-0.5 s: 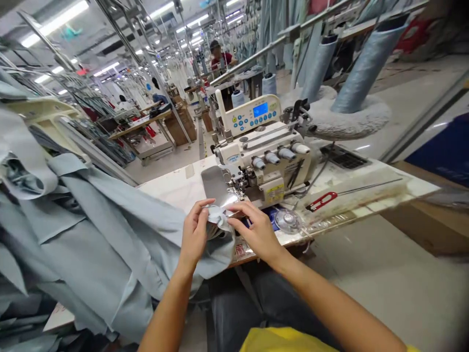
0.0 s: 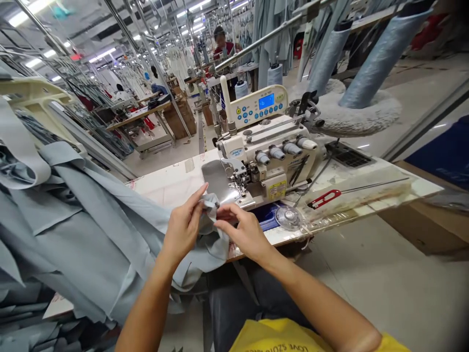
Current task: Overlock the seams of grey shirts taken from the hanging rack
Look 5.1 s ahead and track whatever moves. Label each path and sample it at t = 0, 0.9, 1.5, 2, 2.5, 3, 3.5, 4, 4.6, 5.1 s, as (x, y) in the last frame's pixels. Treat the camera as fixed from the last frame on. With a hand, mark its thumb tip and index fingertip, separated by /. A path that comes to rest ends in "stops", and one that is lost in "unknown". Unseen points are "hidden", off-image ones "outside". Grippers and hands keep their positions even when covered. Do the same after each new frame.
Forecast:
light grey shirt: (132, 235) (137, 228) (124, 228) (131, 228) (143, 224) (154, 218) (166, 218) (168, 218) (166, 222) (163, 217)
left hand: (203, 202)/(207, 186) (236, 211)/(226, 219) (200, 187)/(201, 184) (233, 211)/(233, 211) (224, 210)/(230, 211) (237, 196)/(235, 196) (235, 190)/(229, 190) (243, 204)/(245, 199) (246, 201)/(242, 200) (241, 205)/(245, 202)
right hand: (214, 220)/(216, 214) (239, 214)/(238, 216) (207, 182)/(204, 186) (238, 215)/(235, 215) (237, 218)/(237, 220) (249, 212)/(243, 199) (249, 202)/(250, 198) (253, 204)/(247, 200) (251, 194)/(247, 196) (255, 197)/(253, 200)

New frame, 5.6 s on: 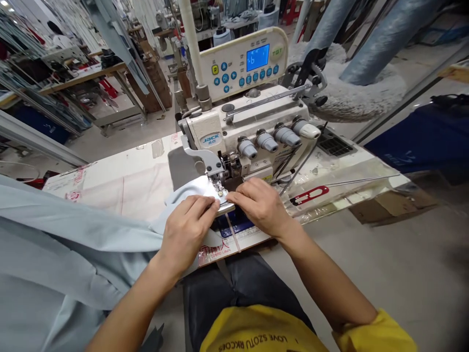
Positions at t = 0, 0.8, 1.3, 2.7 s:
light grey shirt: (95, 244) (97, 245) (82, 245) outside
left hand: (213, 213)/(222, 204) (206, 201)/(215, 188) (195, 177)/(199, 178) (141, 238)/(149, 253)
right hand: (234, 199)/(228, 200) (240, 209)/(231, 204) (233, 233)/(222, 229) (189, 265)/(201, 283)

